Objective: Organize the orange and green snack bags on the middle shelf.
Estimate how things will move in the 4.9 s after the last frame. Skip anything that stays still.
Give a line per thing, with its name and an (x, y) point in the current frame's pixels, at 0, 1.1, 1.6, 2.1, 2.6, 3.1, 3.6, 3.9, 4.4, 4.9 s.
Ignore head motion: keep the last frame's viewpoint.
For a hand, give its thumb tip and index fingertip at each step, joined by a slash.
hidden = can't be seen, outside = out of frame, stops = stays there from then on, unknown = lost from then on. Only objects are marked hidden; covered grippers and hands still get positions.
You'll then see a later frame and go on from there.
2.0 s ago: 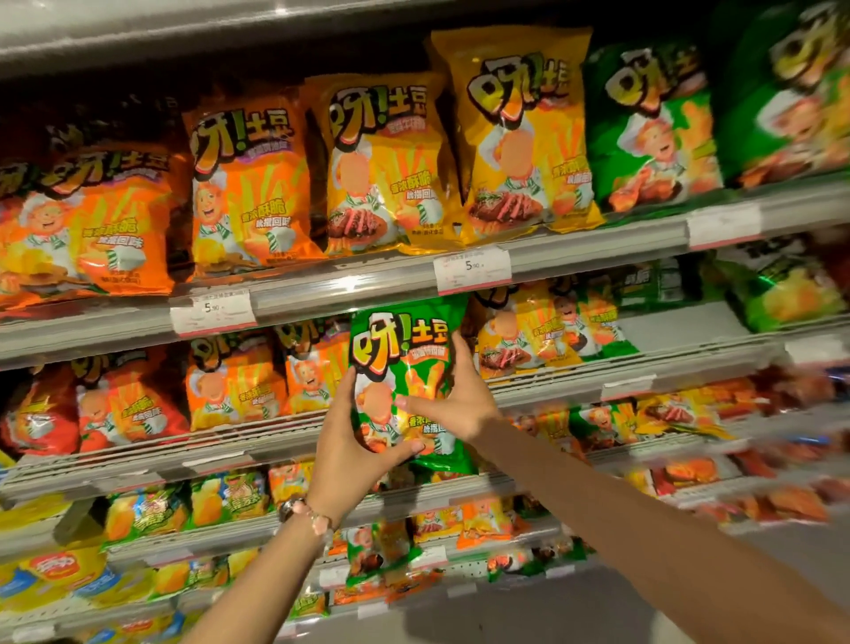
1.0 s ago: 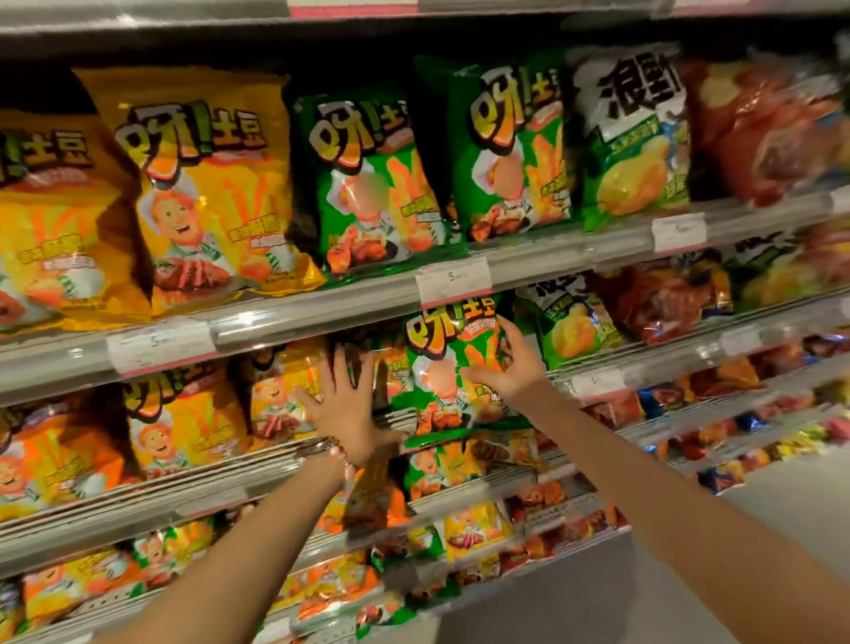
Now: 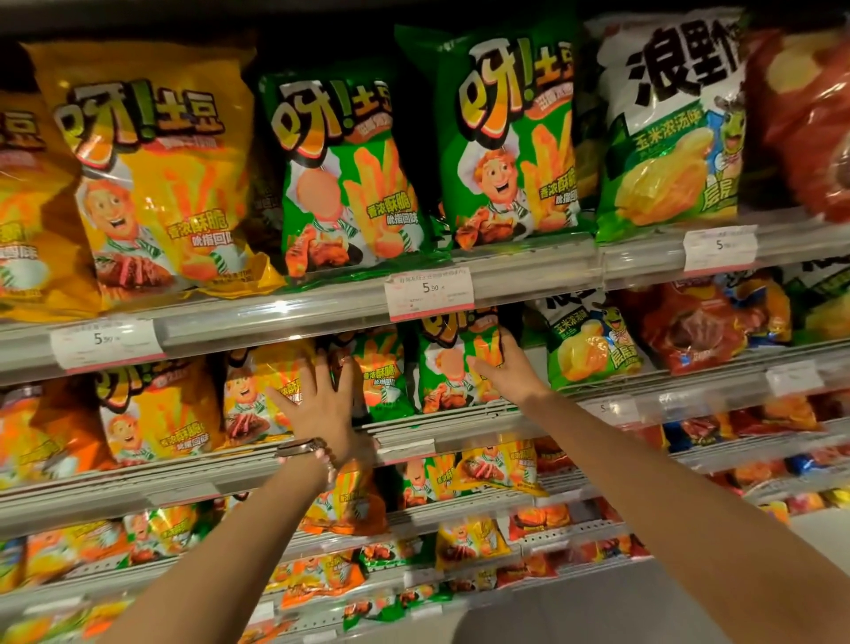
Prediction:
yellow potato stick bag: (498, 465) (498, 465) (498, 465) (495, 454) (494, 456) (458, 486) (424, 504) (423, 506) (419, 500) (390, 494)
orange potato stick bag: (345, 502) (345, 502) (345, 502) (345, 502) (345, 502) (345, 502) (345, 496) (341, 501) (319, 523) (289, 541)
left hand: (345, 432)/(340, 356) (354, 421)/(345, 359) (415, 557)/(421, 491) (404, 515)/(429, 472) (400, 510)/(425, 465) (373, 523)/(356, 484) (366, 524)/(334, 467) (352, 529)/(323, 482) (327, 566)/(305, 508) (284, 600)/(273, 537)
right hand: (468, 360)/(486, 331) (447, 377)/(497, 334) (498, 482)/(491, 464) (477, 470)/(524, 426) (476, 476)/(520, 428) (445, 516)/(491, 452) (407, 554)/(456, 481) (409, 553)/(453, 485) (406, 537)/(449, 468) (363, 523)/(417, 463)

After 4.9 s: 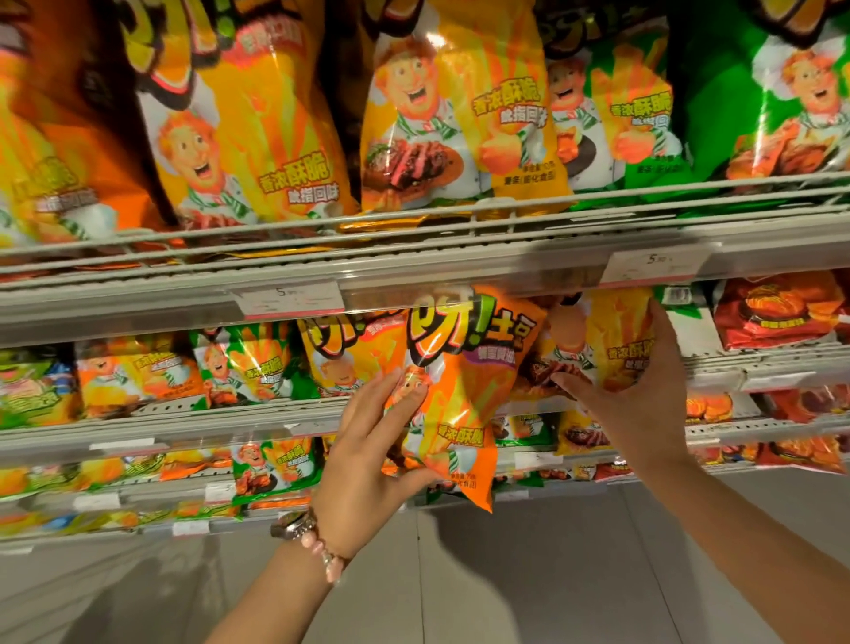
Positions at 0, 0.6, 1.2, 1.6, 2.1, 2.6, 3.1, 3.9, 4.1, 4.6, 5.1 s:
yellow potato stick bag: (595, 339) (592, 339) (510, 345) (466, 339) stops
orange potato stick bag: (458, 385) (478, 406) (363, 404) (301, 413) (289, 406) (284, 401) (322, 395) (307, 394) (266, 389) (240, 360) (270, 361)
green potato stick bag: (250, 363) (250, 363) (250, 363) (250, 363) (250, 363) (250, 363) (256, 359) (166, 391) (120, 408) (88, 433) (138, 429)
left hand: (450, 465)/(422, 381) (452, 507)/(431, 413) (369, 488)/(324, 413) (322, 488)/(263, 427) (304, 478)/(249, 416) (226, 464)/(207, 401) (263, 370)/(200, 342) (141, 407)/(84, 365) (88, 451)/(33, 409) (45, 502)/outside (97, 498)/(50, 445)
right hand: (556, 374)/(635, 298) (542, 370)/(623, 299) (491, 371)/(558, 294) (452, 363)/(509, 293) (367, 391)/(416, 322) (255, 447)/(322, 366) (296, 452)/(340, 379) (259, 432)/(331, 365) (223, 396)/(289, 342) (196, 350)/(252, 322) (209, 367)/(262, 327)

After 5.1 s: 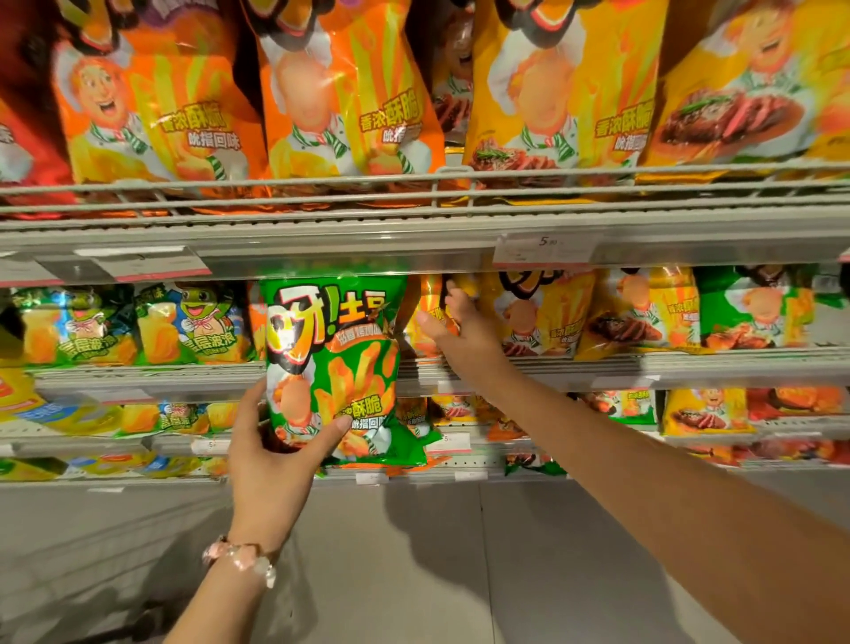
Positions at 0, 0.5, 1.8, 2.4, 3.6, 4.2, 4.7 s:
orange potato stick bag: (432, 319) (401, 291) stops
green potato stick bag: (339, 369) (474, 370) outside (798, 306) outside stops
yellow potato stick bag: (704, 412) (704, 412) (704, 412) (704, 412) (704, 412) (704, 412) (712, 394)
left hand: (346, 425)/(286, 374) (490, 435)/(429, 369) (641, 355)/(678, 282) (640, 354)/(679, 282) (664, 358)/(702, 323) (646, 453)/(665, 422) (598, 438)/(631, 398)
right hand: (411, 315)/(440, 283) (477, 407)/(512, 331) outside outside (836, 337)/outside (718, 420)/(755, 387) (697, 415)/(744, 373)

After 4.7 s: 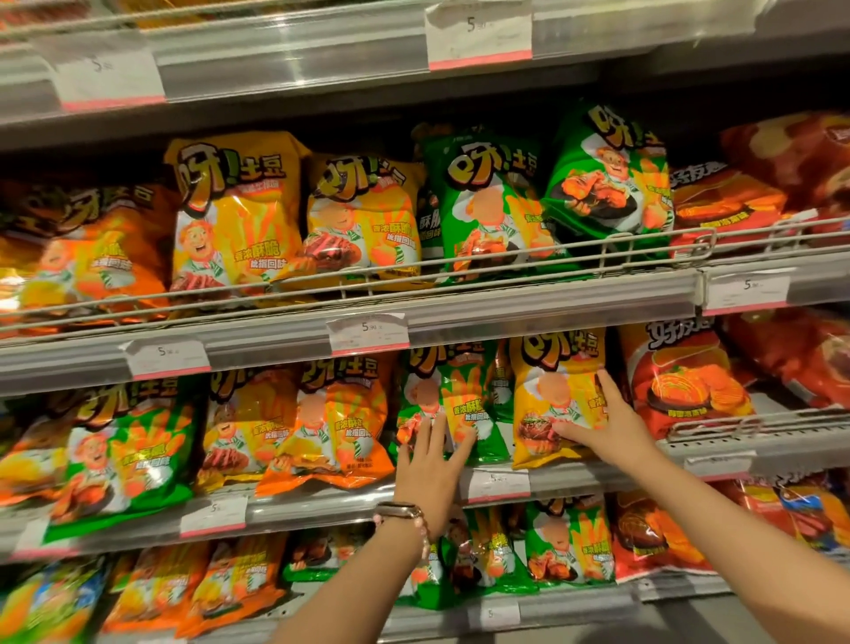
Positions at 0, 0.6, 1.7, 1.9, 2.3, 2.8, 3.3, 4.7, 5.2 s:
yellow potato stick bag: (560, 396) (560, 398) (341, 413) (339, 410) (345, 412) (353, 412) stops
orange potato stick bag: (332, 425) (328, 423) (193, 454) (177, 455) (171, 445) (160, 443) (215, 436) (135, 438) (135, 440)
green potato stick bag: (126, 451) (126, 451) (126, 451) (126, 451) (126, 451) (126, 451) (126, 444) outside (38, 507)
left hand: (445, 499)/(470, 423) (378, 437)/(338, 382) (234, 488)/(163, 424) (229, 489)/(159, 424) (235, 469)/(170, 413) (211, 444)/(171, 400) (165, 465)/(81, 428) outside (77, 576)/outside
right hand: (552, 429)/(597, 368) (552, 433)/(600, 383) (319, 433)/(366, 386) (320, 428)/(367, 391) (328, 417)/(373, 390) (213, 474)/(267, 388) (272, 463)/(308, 384) (177, 464)/(207, 430) (101, 480)/(154, 435)

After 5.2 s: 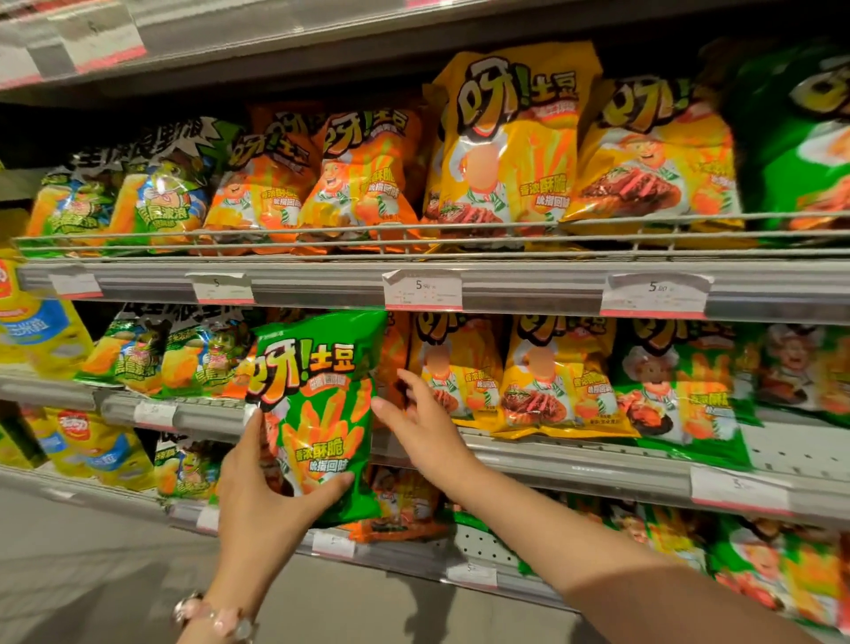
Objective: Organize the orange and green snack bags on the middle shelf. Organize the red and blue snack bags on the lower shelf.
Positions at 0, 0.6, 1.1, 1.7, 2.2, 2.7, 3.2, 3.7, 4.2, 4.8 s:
green potato stick bag: (316, 412) (551, 426) (798, 438) outside outside outside outside (847, 395) stops
left hand: (356, 482)/(269, 405) (533, 452)/(477, 384) (691, 452)/(686, 399) (812, 509)/(808, 375) (847, 498)/outside outside outside outside outside outside
right hand: (367, 399)/(391, 365) (545, 447)/(591, 374) (843, 441)/outside outside outside outside outside outside outside outside

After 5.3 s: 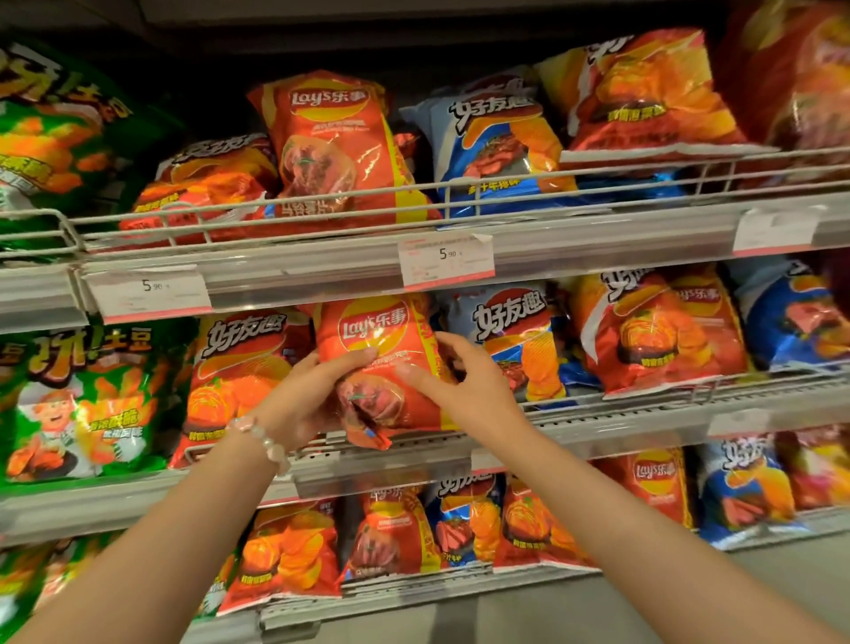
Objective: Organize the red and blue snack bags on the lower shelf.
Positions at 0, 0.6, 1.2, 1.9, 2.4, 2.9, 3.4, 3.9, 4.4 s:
red Lay's chip bag: (382, 369) (427, 374) (430, 367) (466, 383) (453, 413) (245, 453) (208, 452) (256, 443) (420, 424)
red-orange Haoyouqu chip bag: (644, 332) (642, 328) (641, 333) (692, 375) (689, 389) (450, 400) (364, 354) (371, 359) (404, 307)
left hand: (381, 358)/(373, 353) (434, 358)/(407, 349) (422, 348)/(409, 338) (467, 391)/(442, 357) (479, 447)/(425, 395) (243, 505)/(221, 458) (170, 492)/(171, 456) (230, 498)/(230, 434) (434, 478)/(398, 412)
right hand: (397, 366)/(429, 327) (630, 314)/(663, 282) (620, 325)/(643, 313) (679, 380)/(705, 350) (698, 399)/(680, 347) (426, 415)/(478, 347) (338, 344)/(412, 310) (354, 349)/(419, 315) (447, 434)/(478, 346)

